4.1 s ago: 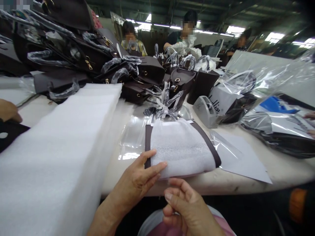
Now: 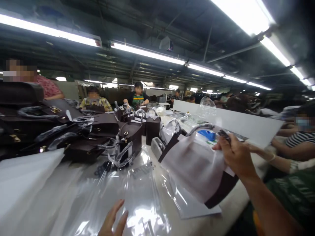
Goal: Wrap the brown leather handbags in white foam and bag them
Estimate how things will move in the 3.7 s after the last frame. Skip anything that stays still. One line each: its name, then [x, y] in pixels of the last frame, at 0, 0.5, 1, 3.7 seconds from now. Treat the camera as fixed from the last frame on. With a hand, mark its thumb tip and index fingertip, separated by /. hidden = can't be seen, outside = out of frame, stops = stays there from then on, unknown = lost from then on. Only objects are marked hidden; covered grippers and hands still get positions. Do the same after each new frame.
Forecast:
foam-wrapped brown handbag: [198, 165] [210, 153] [200, 152] [200, 152]
brown leather handbag with gold hardware: [129, 140] [129, 140] [129, 140] outside
right hand: [218, 138]/[218, 141] [216, 135]/[221, 136] [176, 136]/[177, 131] [137, 204]/[130, 194]

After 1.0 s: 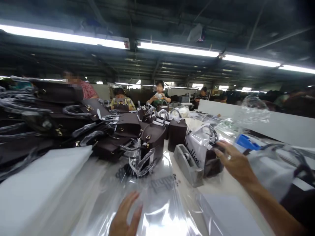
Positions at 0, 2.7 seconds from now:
brown leather handbag with gold hardware: [152, 144] outside
right hand: [219, 151]/[219, 143] outside/[153, 222]

